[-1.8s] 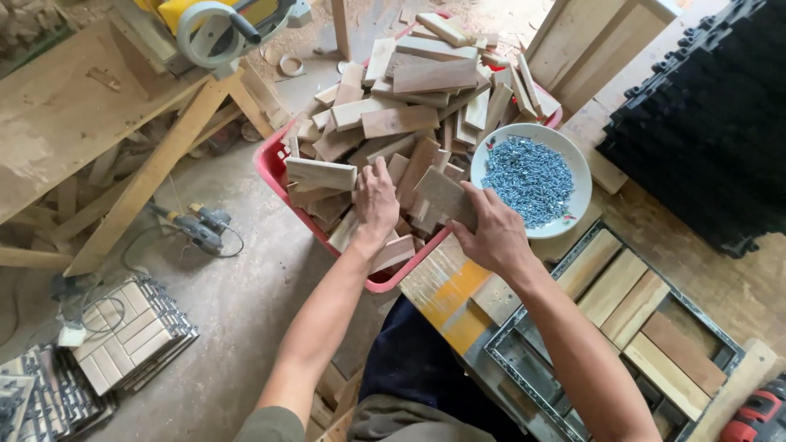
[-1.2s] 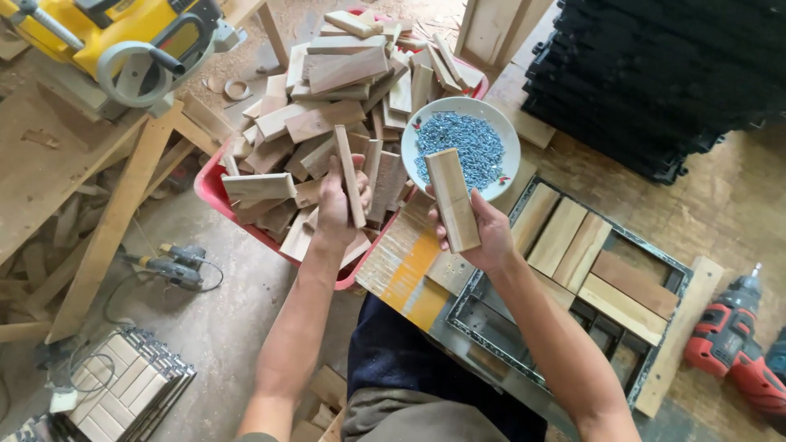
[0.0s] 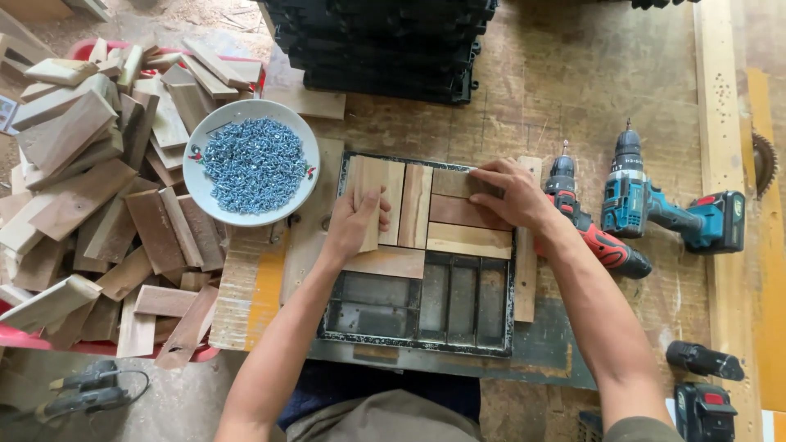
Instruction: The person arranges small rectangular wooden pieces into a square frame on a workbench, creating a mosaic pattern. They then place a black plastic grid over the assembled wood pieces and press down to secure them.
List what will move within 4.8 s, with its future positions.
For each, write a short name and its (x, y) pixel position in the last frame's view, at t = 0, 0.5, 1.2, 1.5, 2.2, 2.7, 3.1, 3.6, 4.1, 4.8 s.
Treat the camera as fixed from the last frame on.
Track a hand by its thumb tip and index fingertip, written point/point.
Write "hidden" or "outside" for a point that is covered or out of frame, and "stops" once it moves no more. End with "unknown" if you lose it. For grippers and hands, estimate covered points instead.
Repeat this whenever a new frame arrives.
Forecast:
grey-brown wooden slat: (469, 185) (456, 201) (449, 227) (470, 201) (498, 178) (471, 185) (472, 189) stops
pinkish-tan wooden slat: (367, 204) (398, 191) (398, 204) (404, 207) (392, 210) (371, 210) (375, 212) (398, 185) (399, 185) (442, 185)
left hand: (376, 189)/(386, 198) (441, 187)/(414, 176) (429, 186)/(413, 196) (438, 227)/(418, 213) (417, 221)/(407, 216) (397, 202)/(392, 205) (401, 200)/(398, 211) (426, 189)/(393, 180) (431, 192)/(397, 182) (443, 213)/(445, 160)
right hand: (472, 199)/(470, 172) (466, 196)/(456, 189) (455, 276)/(454, 211) (500, 202)/(492, 185) (485, 191)/(510, 142) (455, 196)/(451, 167) (487, 167)/(474, 154) (507, 196)/(507, 180) (506, 211)/(506, 185) (437, 262)/(467, 183)

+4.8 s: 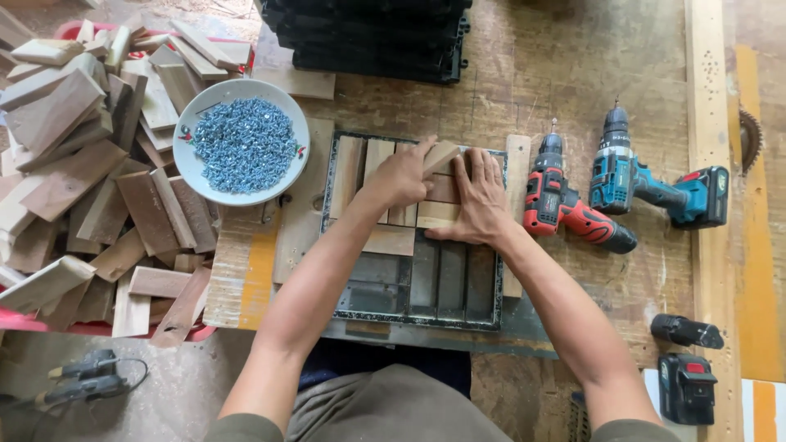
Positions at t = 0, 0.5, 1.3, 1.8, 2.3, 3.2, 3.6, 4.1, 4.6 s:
pinkish-tan wooden slat: (432, 161) (430, 162) (418, 280) (422, 281) (422, 274) (434, 274) (362, 269) stops
left hand: (433, 188)/(436, 136) (444, 179)/(436, 149) (400, 279)/(422, 236) (409, 267)/(418, 241) (405, 264)/(414, 238) (352, 243)/(357, 214) (320, 276)/(324, 264) (335, 282)/(324, 268) (355, 300)/(337, 252)
right hand: (428, 238)/(457, 159) (428, 243)/(451, 159) (405, 323)/(429, 310) (406, 323)/(428, 293) (418, 320)/(427, 287) (423, 305)/(438, 273) (389, 284)/(369, 275) (397, 289)/(385, 272) (365, 325)/(385, 269)

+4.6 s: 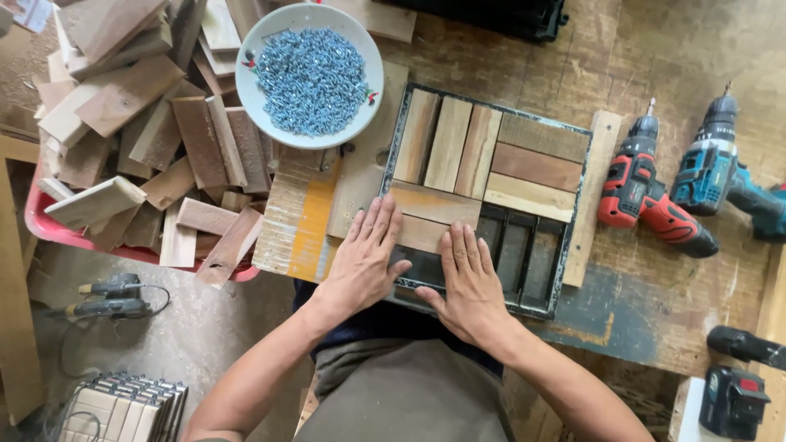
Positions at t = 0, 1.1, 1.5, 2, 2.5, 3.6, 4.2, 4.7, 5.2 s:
pale yellowish wooden slat: (226, 141) (226, 141) (218, 132) (263, 179) (414, 273) (427, 270) stops
reddish-brown wooden slat: (199, 142) (199, 142) (190, 137) (159, 185) (374, 175) (398, 170) (516, 252) (488, 254) (490, 251)
left hand: (411, 265)/(399, 212) (211, 223)/(171, 210) (217, 158)/(181, 140) (212, 194)/(204, 193) (376, 197)/(374, 170) (404, 191)/(389, 166) (465, 311)/(461, 222) (461, 310)/(465, 225) (460, 322)/(466, 224)
right hand: (417, 291)/(445, 237) (355, 208)/(356, 167) (227, 166)/(245, 144) (296, 153)/(258, 169) (421, 294)/(417, 274) (383, 290)/(405, 235) (520, 244)/(548, 214) (462, 253)/(490, 206) (478, 232)/(503, 200)

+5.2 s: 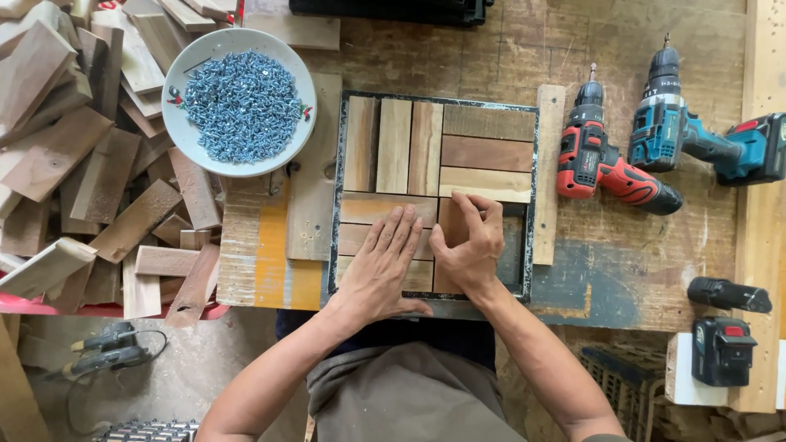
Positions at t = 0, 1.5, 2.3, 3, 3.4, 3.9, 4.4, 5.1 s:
two-tone beige wooden slat: (44, 266) (44, 266) (28, 268) (449, 237) (487, 236) (513, 217) (483, 244) (481, 248)
left hand: (434, 320)/(422, 221) (421, 304)/(380, 207) (91, 253)/(33, 243) (414, 203)/(414, 174) (491, 259)/(459, 173) (473, 258)/(463, 212) (455, 211)/(444, 159) (464, 231)/(452, 165)
right hand: (436, 227)/(454, 191) (436, 172)/(445, 125) (126, 256)/(105, 226) (456, 233)/(439, 195) (524, 209)/(488, 192) (511, 207)/(548, 163) (468, 233)/(485, 191) (452, 252)/(486, 205)

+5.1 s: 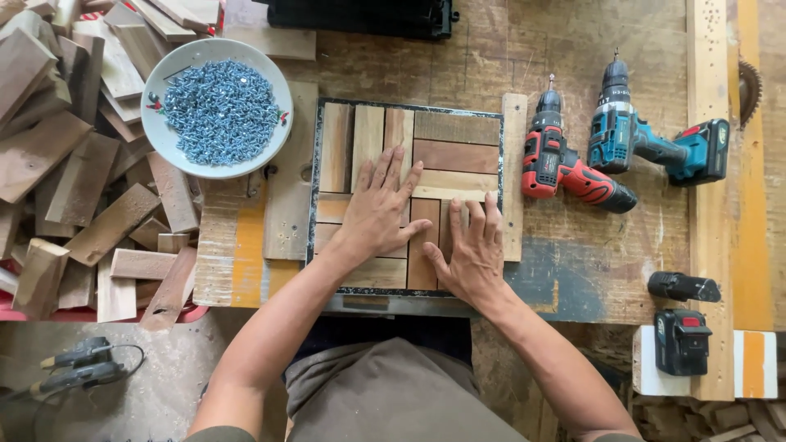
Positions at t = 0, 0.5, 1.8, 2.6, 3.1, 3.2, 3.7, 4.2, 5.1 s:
dusty brown wooden slat: (173, 193) (173, 193) (173, 193) (173, 193) (173, 193) (173, 193) (121, 200) (415, 200) (490, 246)
brown wooden slat with a knot and a pale face: (113, 225) (113, 225) (113, 225) (113, 225) (113, 225) (113, 225) (104, 198) (136, 204) (147, 233)
left hand: (433, 227)/(421, 165) (439, 242)/(411, 160) (431, 305)/(437, 214) (429, 307)/(436, 225) (141, 237)/(99, 230) (125, 227)/(76, 216) (118, 208)/(114, 219) (144, 224)/(122, 225) (461, 307)/(473, 217)
right hand: (422, 246)/(454, 202) (422, 153)/(430, 120) (447, 241)/(452, 223) (447, 293)/(446, 245) (223, 235)/(205, 210) (189, 224)/(185, 200) (128, 232)/(150, 166) (433, 196)/(411, 167) (474, 245)/(497, 215)

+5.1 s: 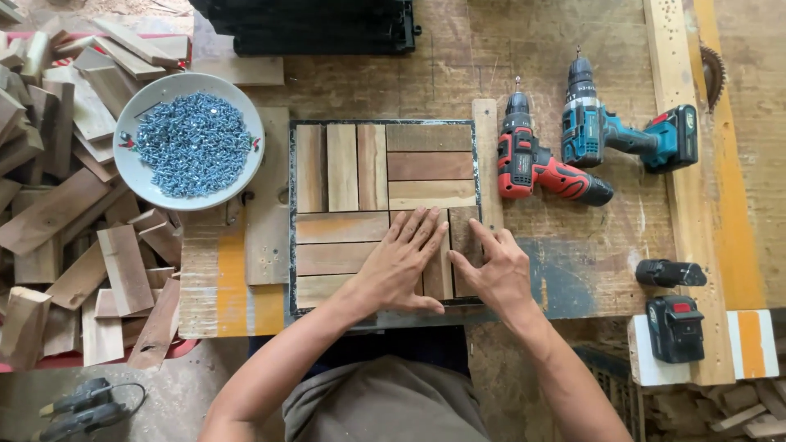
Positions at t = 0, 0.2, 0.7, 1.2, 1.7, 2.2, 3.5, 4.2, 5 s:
left hand: (444, 316)/(447, 225) (451, 315)/(455, 222) (450, 320)/(457, 223) (417, 259)/(377, 172) (404, 240)/(349, 160) (405, 249)/(357, 165) (366, 175)/(343, 130) (372, 206)/(340, 153) (371, 215)/(326, 165)
right hand: (452, 253)/(471, 221) (457, 260)/(468, 232) (459, 272)/(463, 236) (414, 218)/(440, 168) (421, 95)/(434, 48) (401, 98)/(413, 55) (417, 169)/(438, 122) (401, 206)/(419, 155) (404, 202)/(425, 163)

